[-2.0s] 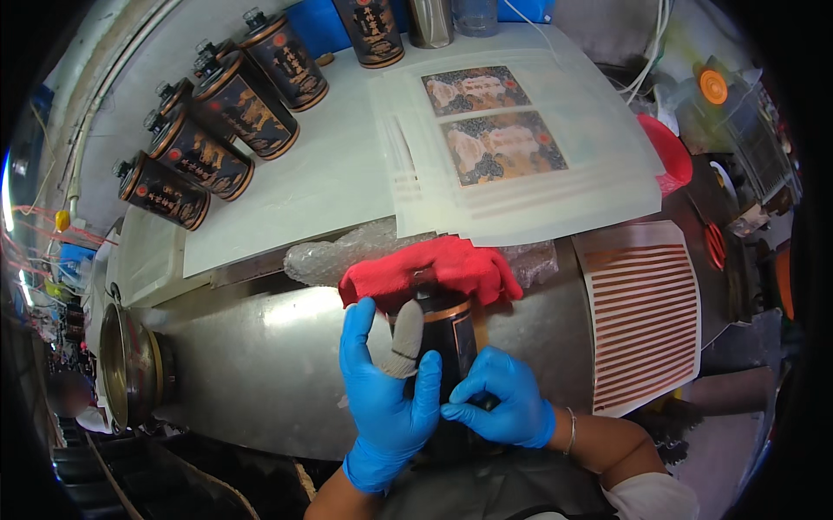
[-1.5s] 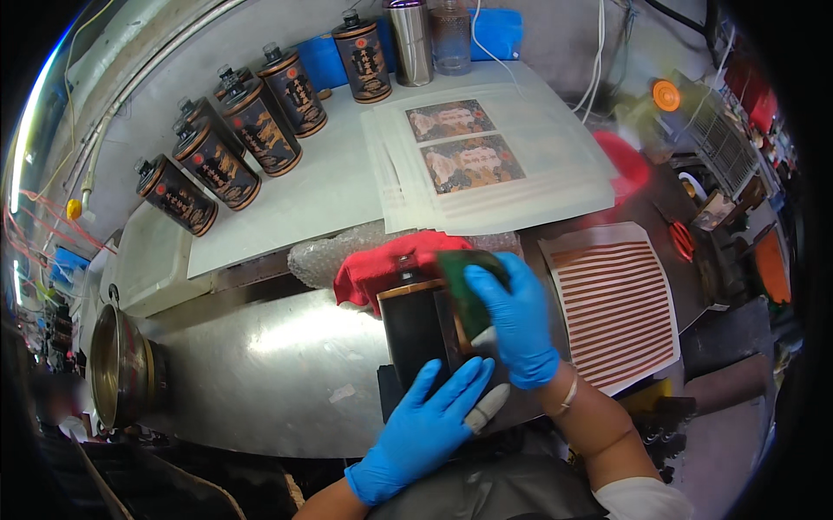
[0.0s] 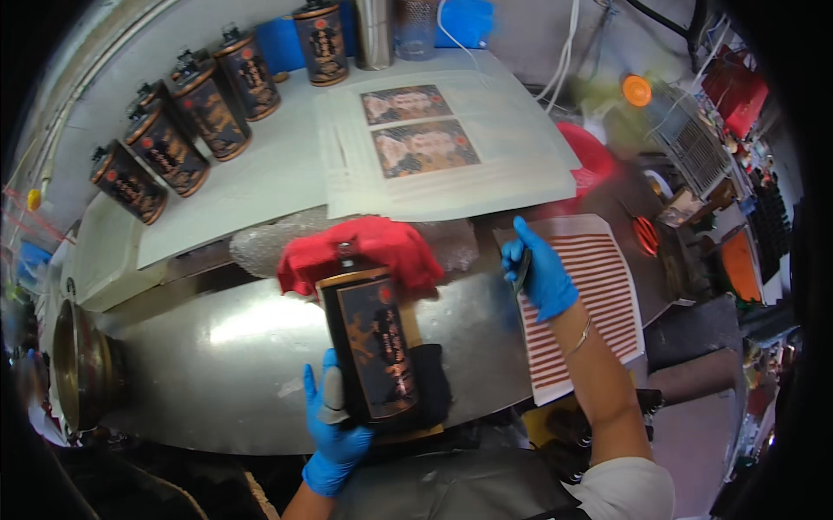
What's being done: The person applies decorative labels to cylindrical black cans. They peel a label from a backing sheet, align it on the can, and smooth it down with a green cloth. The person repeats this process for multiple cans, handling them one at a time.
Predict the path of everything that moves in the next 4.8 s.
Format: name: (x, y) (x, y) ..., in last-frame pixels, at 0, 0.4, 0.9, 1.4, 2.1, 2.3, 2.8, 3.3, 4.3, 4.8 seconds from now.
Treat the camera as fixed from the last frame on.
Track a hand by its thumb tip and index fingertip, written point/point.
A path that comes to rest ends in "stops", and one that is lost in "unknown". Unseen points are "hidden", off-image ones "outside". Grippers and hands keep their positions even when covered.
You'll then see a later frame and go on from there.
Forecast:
green smoothing pad: (521, 270) (561, 248) (536, 271) (515, 332) (454, 454) (451, 454) (447, 444) (448, 443) (455, 414) (452, 412)
thin copper trim strip: hidden hidden hidden (418, 441) (393, 423) (391, 423) (394, 421) (392, 422) (396, 423) (406, 417)
left hand: (378, 405)/(344, 366) (376, 411)/(346, 374) (389, 407)/(336, 356) (399, 469)/(328, 404) (363, 423)/(303, 385) (358, 424)/(302, 390) (383, 421)/(326, 380) (384, 440)/(351, 400) (382, 417)/(333, 383) (387, 418)/(361, 414)
right hand: (517, 224)/(508, 248) (522, 240)/(523, 219) (513, 236)/(510, 231) (416, 454)/(407, 444) (413, 421)/(423, 415) (413, 420)/(423, 414) (411, 420)/(423, 413) (406, 421)/(421, 413) (416, 420)/(428, 410) (417, 410)/(428, 404)

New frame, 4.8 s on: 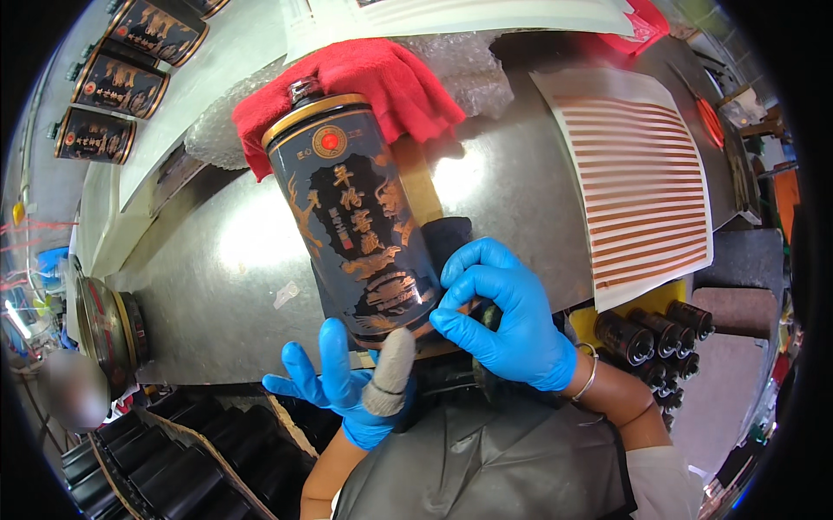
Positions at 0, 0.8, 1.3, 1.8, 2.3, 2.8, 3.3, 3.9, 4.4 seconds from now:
green smoothing pad: (485, 325) (484, 334) (486, 338) (489, 335) (485, 355) (486, 358) (487, 343) (490, 339) (494, 330)
thin copper trim strip: (419, 331) (404, 339) (416, 333) (405, 339) (408, 338) (395, 339) (401, 340) (421, 328) (401, 338)
left hand: (400, 328)/(354, 329) (378, 337)/(331, 313) (381, 330)/(350, 330) (418, 331)/(315, 265) (365, 333)/(320, 320) (431, 309)/(370, 306) (401, 330)/(317, 274) (395, 324)/(342, 320) (408, 319)/(270, 279)
right hand: (435, 320)/(452, 311) (433, 323)/(452, 314) (438, 314)/(454, 307) (440, 326)/(455, 316) (442, 312)/(456, 305) (447, 306)/(457, 300) (438, 318)/(453, 310) (442, 310)/(454, 304) (438, 326)/(450, 309)

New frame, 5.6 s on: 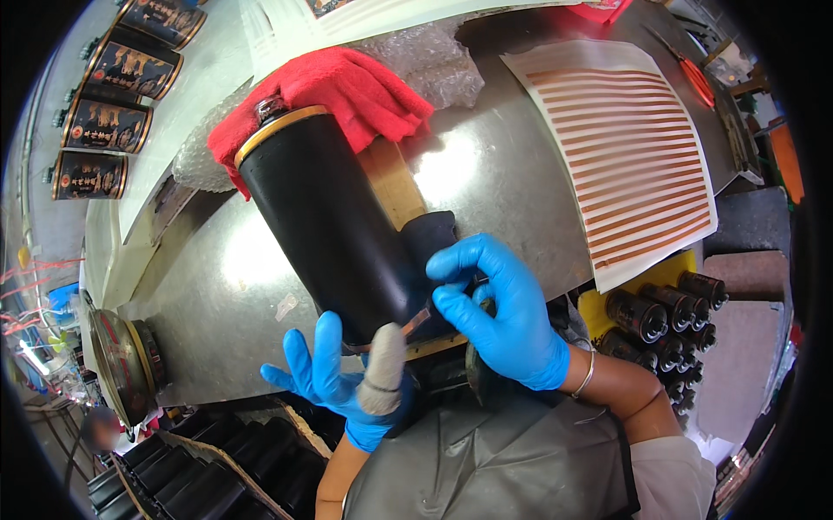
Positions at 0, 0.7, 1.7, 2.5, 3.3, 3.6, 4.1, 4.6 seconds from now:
black bottle with ornate label and gold trim: (329, 227) (332, 230) (330, 225) (338, 226) (324, 228) (329, 238) (364, 228) (205, 124)
green smoothing pad: (480, 344) hidden (462, 334) (452, 327) (445, 328) (438, 325) (385, 112) outside
thin copper trim strip: (414, 322) (401, 339) (405, 318) hidden hidden (373, 335) (407, 321) (220, 276)
left hand: (388, 329)/(335, 325) (363, 344)/(289, 273) (407, 325)/(395, 295) (393, 315)/(377, 279) (376, 315)/(346, 287) (359, 332)/(299, 303) (383, 310)/(280, 269) (251, 274)/(136, 324)
right hand: (430, 309)/(438, 269) (430, 310)/(415, 247) (465, 310)/(470, 296) (447, 308)/(463, 291) (440, 310)/(455, 290) (445, 305)/(455, 284) (280, 86)/(301, 82) (85, 44)/(112, 40)

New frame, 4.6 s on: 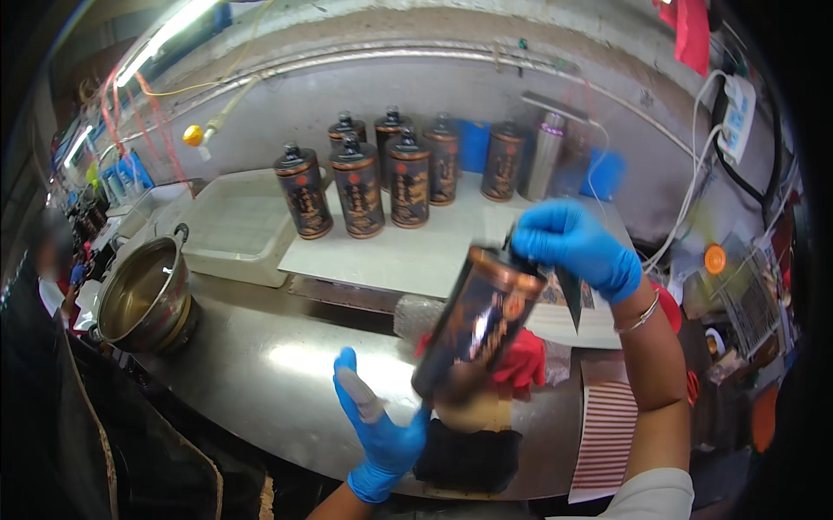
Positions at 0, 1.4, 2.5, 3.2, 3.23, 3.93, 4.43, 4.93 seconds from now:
black bottle with ornate label and gold trim: (479, 325) (459, 207) stops
green smoothing pad: (569, 292) (548, 308) (594, 367) (574, 374) (576, 375) (631, 440) (547, 442) (536, 433)
thin copper trim strip: (436, 400) (454, 252) stops
ornate black and copper label: hidden hidden (565, 289) (574, 312) (575, 315) (581, 420) (482, 442) (475, 432)
right hand: (514, 245)/(508, 250) (525, 238)/(525, 259) (595, 327)/(584, 305) (583, 333)/(574, 342) (584, 337)/(575, 345) (614, 416)/(623, 397) (512, 419)/(504, 409) (510, 394)/(514, 394)

